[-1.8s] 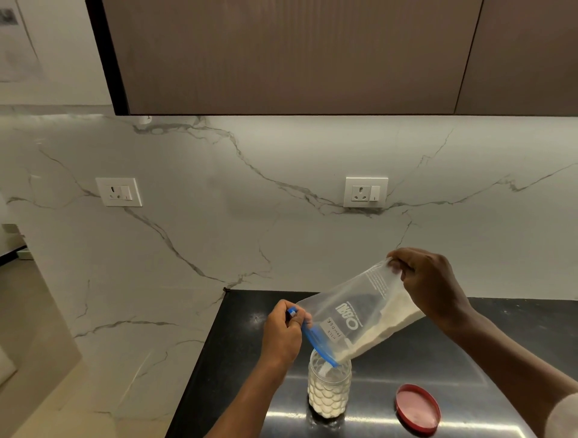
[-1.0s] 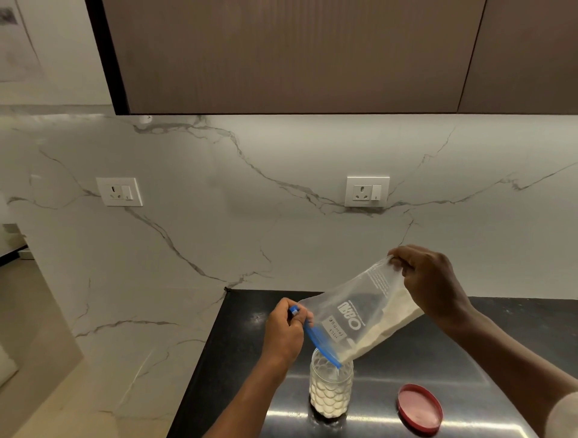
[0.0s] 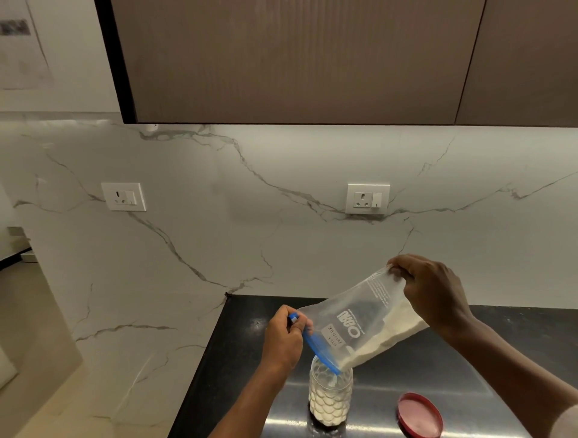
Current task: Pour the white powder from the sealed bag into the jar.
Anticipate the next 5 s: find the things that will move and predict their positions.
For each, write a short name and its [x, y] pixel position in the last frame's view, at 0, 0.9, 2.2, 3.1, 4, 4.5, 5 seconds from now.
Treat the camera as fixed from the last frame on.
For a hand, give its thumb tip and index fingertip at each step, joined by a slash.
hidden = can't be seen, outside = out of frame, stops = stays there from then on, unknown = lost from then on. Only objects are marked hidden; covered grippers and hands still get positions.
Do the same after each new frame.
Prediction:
right hand: [405, 273]/[389, 270] [399, 273]/[389, 270] [401, 270]/[389, 268] [398, 273]/[386, 274] [392, 279]/[380, 273] stops

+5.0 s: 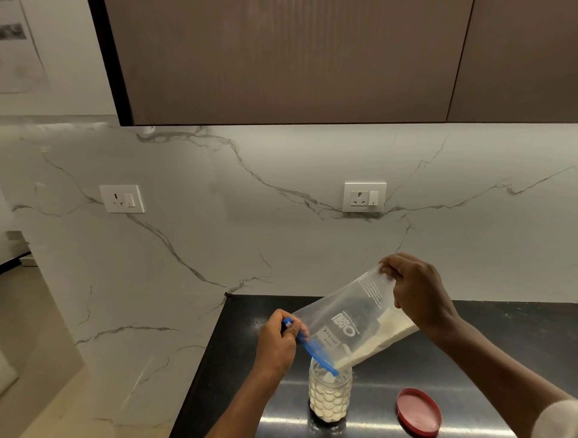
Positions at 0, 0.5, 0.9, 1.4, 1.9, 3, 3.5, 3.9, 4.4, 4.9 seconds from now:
right hand: [392, 275]/[380, 272] [395, 275]/[382, 273] [396, 273]/[384, 273] [396, 272]/[385, 271] [391, 271]/[382, 267] [382, 277]/[375, 273] [382, 278]/[375, 274] [383, 276]/[379, 268] [383, 276]/[378, 272] [378, 280]/[374, 271]

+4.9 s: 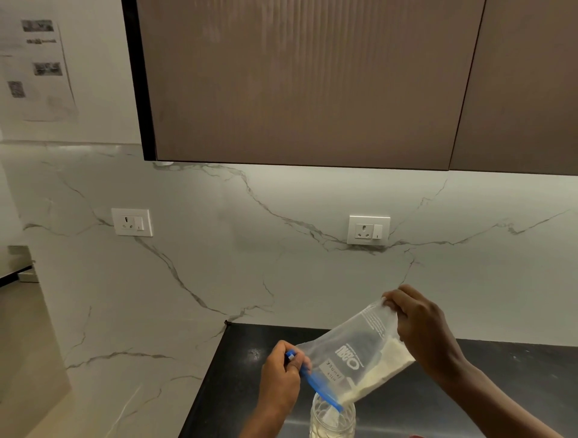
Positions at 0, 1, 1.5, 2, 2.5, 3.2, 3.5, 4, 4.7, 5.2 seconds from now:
clear zip bag with blue seal: [355, 355] [356, 359] [355, 358] [354, 357] [356, 358] [354, 358] [353, 357] [350, 357] [349, 344] [348, 347]
right hand: [384, 318]/[380, 309] [387, 314]/[380, 308] [387, 312]/[380, 306] [386, 312]/[378, 307] [387, 314]/[379, 308] [387, 316]/[378, 308] [387, 314]/[377, 307] [384, 313]/[372, 306] [380, 299]/[368, 287] [375, 307]/[368, 294]

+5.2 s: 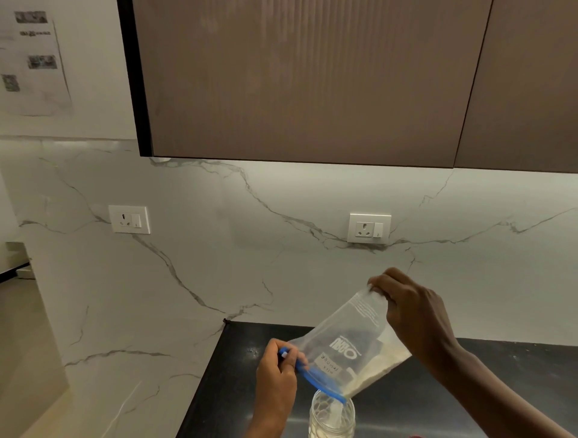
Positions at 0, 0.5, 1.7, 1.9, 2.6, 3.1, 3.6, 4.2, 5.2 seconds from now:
clear zip bag with blue seal: [349, 348] [347, 353] [347, 355] [347, 353] [349, 355] [349, 359] [354, 366] [351, 365] [349, 355]
left hand: [292, 350]/[296, 355] [291, 357]/[296, 364] [290, 355]/[293, 361] [291, 355]/[294, 361] [292, 356]/[296, 361] [291, 355]/[295, 362] [290, 360]/[293, 367] [289, 363]/[293, 367] [285, 368]/[289, 372]
right hand: [377, 307]/[369, 294] [373, 309]/[365, 299] [376, 315]/[367, 305] [379, 314]/[369, 304] [379, 313]/[369, 304] [381, 315]/[371, 307] [376, 336]/[379, 319] [419, 367]/[418, 370] [410, 349]/[411, 350]

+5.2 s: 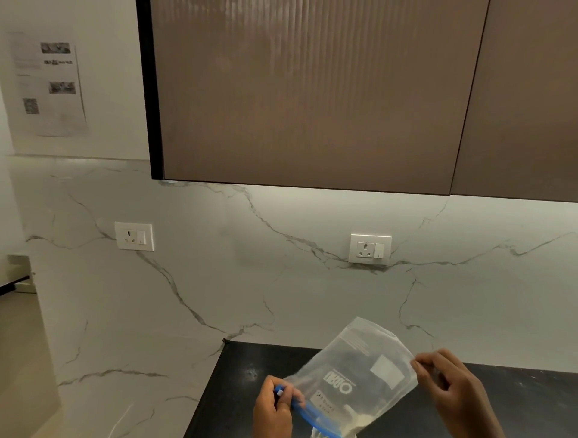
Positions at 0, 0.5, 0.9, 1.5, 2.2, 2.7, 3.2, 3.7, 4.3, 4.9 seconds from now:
right hand: [412, 374]/[413, 375] [409, 366]/[409, 367] [407, 367]/[407, 368] [405, 370]/[406, 371] [403, 377]/[405, 380] [407, 386]/[408, 386] [413, 390]/[413, 389] [415, 385]/[415, 384] [420, 382]/[420, 383] [417, 389]/[420, 390]

